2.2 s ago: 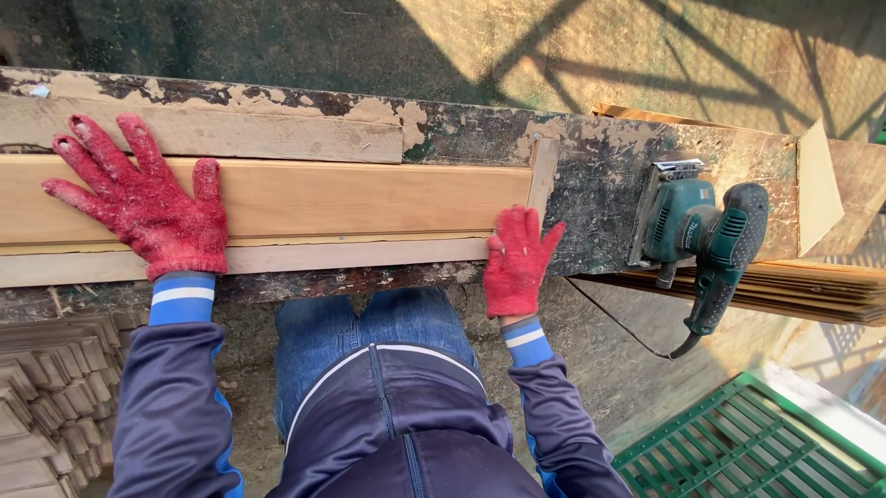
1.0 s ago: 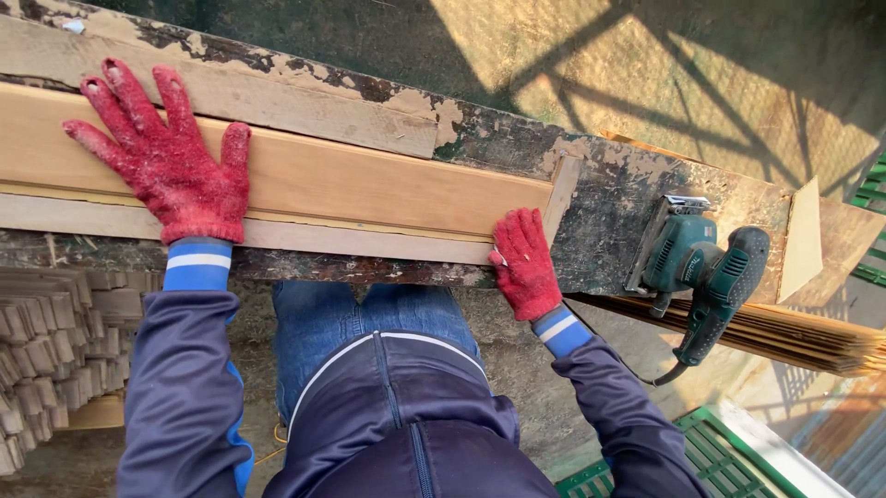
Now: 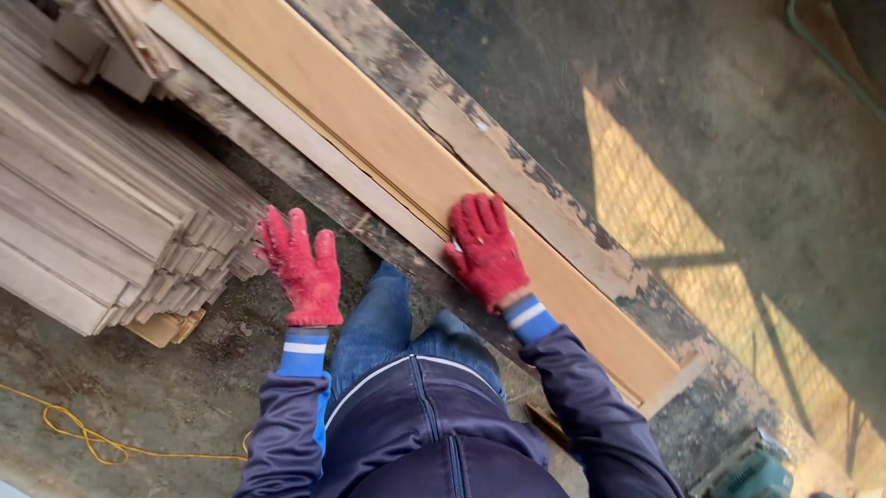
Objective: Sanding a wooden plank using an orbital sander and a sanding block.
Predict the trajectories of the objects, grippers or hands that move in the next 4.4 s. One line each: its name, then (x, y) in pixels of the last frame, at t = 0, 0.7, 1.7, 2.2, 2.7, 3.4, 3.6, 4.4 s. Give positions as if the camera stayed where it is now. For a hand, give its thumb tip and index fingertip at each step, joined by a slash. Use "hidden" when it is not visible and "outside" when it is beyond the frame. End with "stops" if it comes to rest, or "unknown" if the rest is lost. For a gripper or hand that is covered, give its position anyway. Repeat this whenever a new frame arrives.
left hand: (329, 233)/(299, 211) (229, 162)/(194, 141) (157, 23)/(167, 35) (157, 26)/(169, 36) (153, 18)/(158, 26) (151, 11)/(148, 19) (163, 17)/(157, 22) (159, 8)/(161, 21)
right hand: (442, 248)/(455, 210) (426, 268)/(431, 230) (255, 126)/(268, 93) (156, 51)/(180, 14) (163, 73)/(182, 43) (84, 12)/outside (223, 101)/(234, 61) outside

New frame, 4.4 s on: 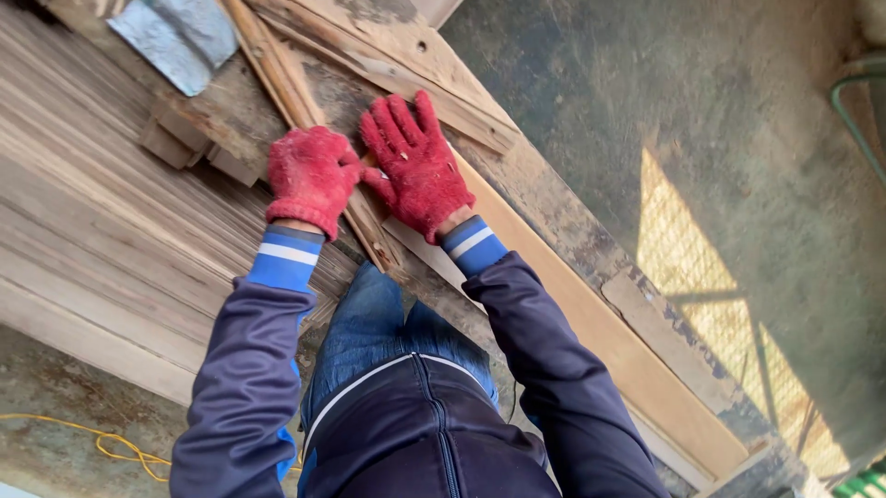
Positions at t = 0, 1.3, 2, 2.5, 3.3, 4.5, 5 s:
pale sandpaper sanding pad: hidden hidden hidden hidden (513, 274) (376, 178) (366, 179)
left hand: (356, 162)/(351, 168) (349, 164)/(337, 164) (338, 162)/(324, 166) (334, 167)/(318, 170) (326, 160)/(311, 161) (317, 161)/(309, 170) (319, 152)/(310, 167)
right hand: (355, 179)/(367, 121) (507, 327)/(510, 295) (472, 287)/(479, 263) (484, 304)/(493, 277) (473, 297)/(473, 269) (339, 214)/(345, 186) (327, 204)/(329, 181)

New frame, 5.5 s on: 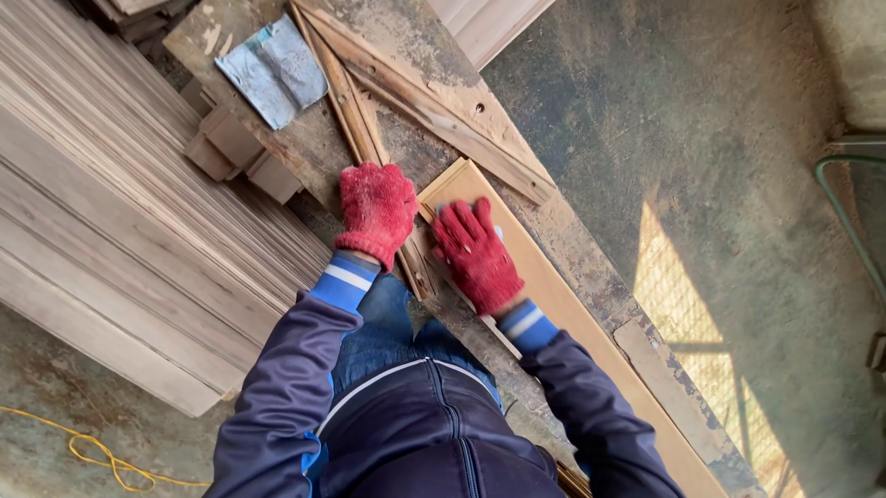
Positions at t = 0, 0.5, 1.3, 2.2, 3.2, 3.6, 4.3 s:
pale sandpaper sanding pad: (471, 228) (459, 200) (486, 193) (577, 330) (663, 447) (692, 485) (710, 488)
left hand: (413, 192)/(404, 198) (412, 184)/(401, 194) (417, 182)/(406, 191) (437, 243)/(430, 236) (580, 368)/(614, 349) (610, 404)/(626, 352) (603, 404)/(632, 355)
right hand: (431, 239)/(435, 222) (420, 222)/(420, 203) (426, 203)/(437, 174) (534, 333)/(563, 311) (642, 424)/(673, 427) (663, 476)/(693, 477) (688, 482)/(711, 480)

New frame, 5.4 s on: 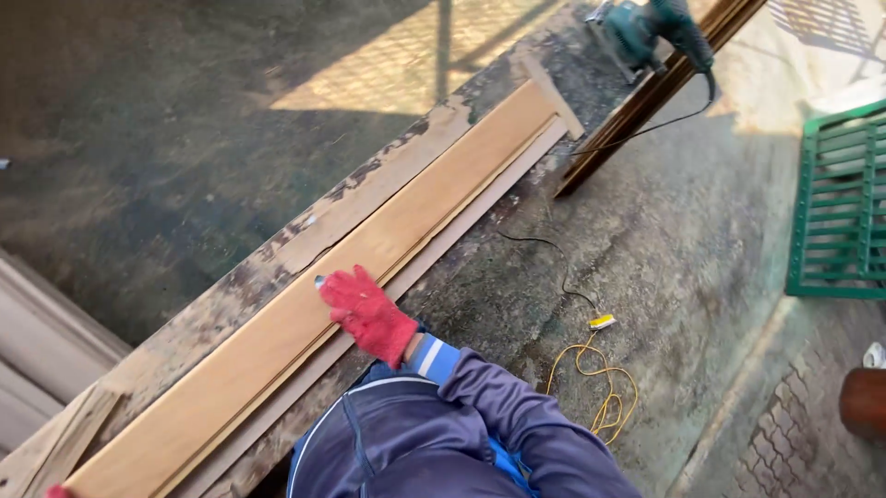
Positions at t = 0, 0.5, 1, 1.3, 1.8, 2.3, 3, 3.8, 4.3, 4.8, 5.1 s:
long light wooden plank: (325, 297) (358, 305) (402, 274) (430, 226) (410, 221) (390, 263) stops
pale sandpaper sanding pad: (325, 284) (423, 268) (496, 247) (462, 185) (376, 253) (285, 326) (257, 384) (317, 322) (353, 284) (197, 433) (376, 217)
right hand: (333, 316)/(322, 294) (448, 232)/(423, 245) (492, 225)/(494, 224) (444, 213)/(444, 185) (342, 303)/(323, 273) (287, 380)/(259, 352) (270, 429)/(244, 409) (221, 458)/(205, 434) (362, 328)/(344, 305) (201, 471)/(171, 453) (371, 260)/(352, 230)

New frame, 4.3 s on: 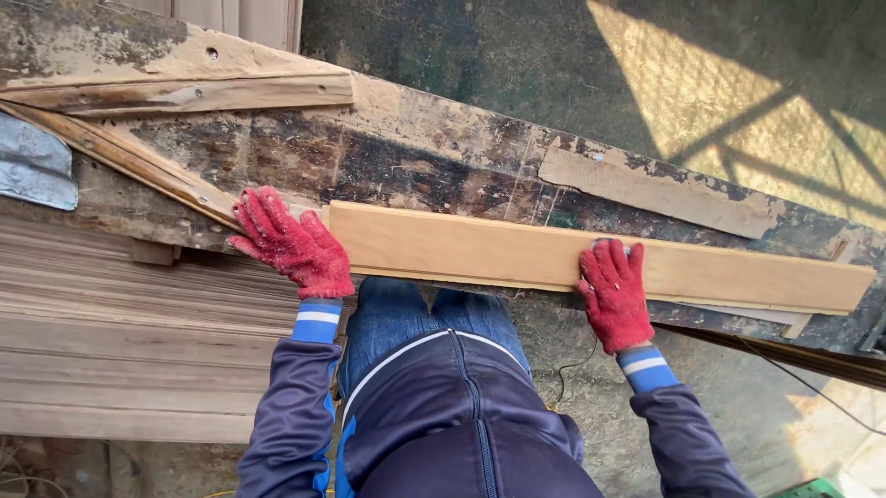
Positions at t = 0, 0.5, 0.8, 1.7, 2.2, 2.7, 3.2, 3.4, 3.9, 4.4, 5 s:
pale sandpaper sanding pad: (602, 248) (388, 219) (665, 221) hidden hidden hidden hidden hidden hidden hidden (596, 252)
left hand: (308, 206)/(263, 184) (311, 200)/(269, 182) (312, 200)/(280, 178) (550, 210)/(534, 183) (589, 219)/(550, 185) (595, 214)/(557, 182) (587, 217)/(554, 185) (582, 214)/(551, 181) (582, 210)/(549, 172) (591, 206)/(546, 170) (579, 206)/(546, 172)
right hand: (564, 279)/(570, 250) (366, 251)/(356, 211) (610, 237)/(635, 208) (676, 268)/(701, 238) (787, 256)/(818, 234) (789, 285)/(809, 263) (772, 275)/(792, 255) (694, 281)/(725, 258) (658, 272)/(691, 249) (665, 271)/(692, 251) (562, 271)/(580, 242)

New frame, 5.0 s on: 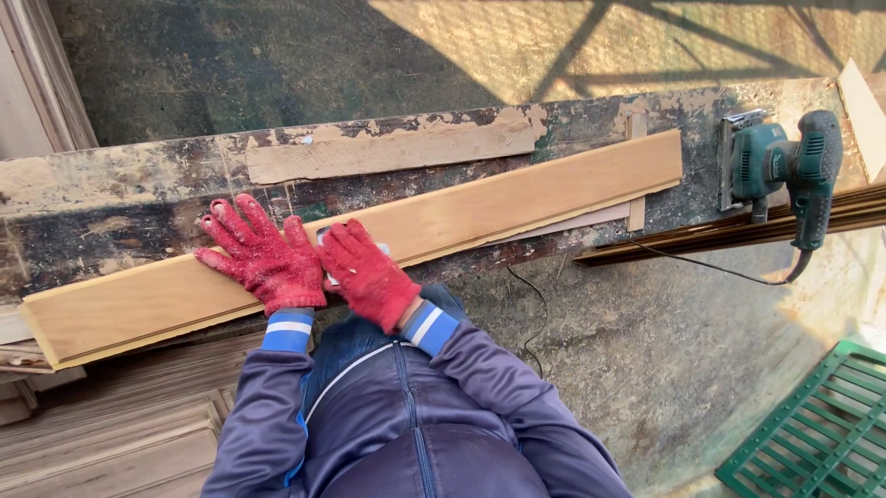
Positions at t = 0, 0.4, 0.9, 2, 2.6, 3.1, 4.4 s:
pale sandpaper sanding pad: (346, 252) (362, 237) (379, 221) hidden hidden (653, 157) hidden
left hand: (297, 217)/(241, 198) (292, 211)/(232, 196) (273, 216)/(208, 229) (271, 219)/(219, 230) (270, 226)/(222, 238) (263, 225)/(219, 238) (234, 382)/(209, 399)
right hand: (320, 282)/(318, 249) (553, 207)/(560, 181) (401, 251)/(373, 227) (585, 191)/(583, 161) (625, 159)/(632, 131) (621, 190)/(626, 162) (289, 320)/(264, 297)

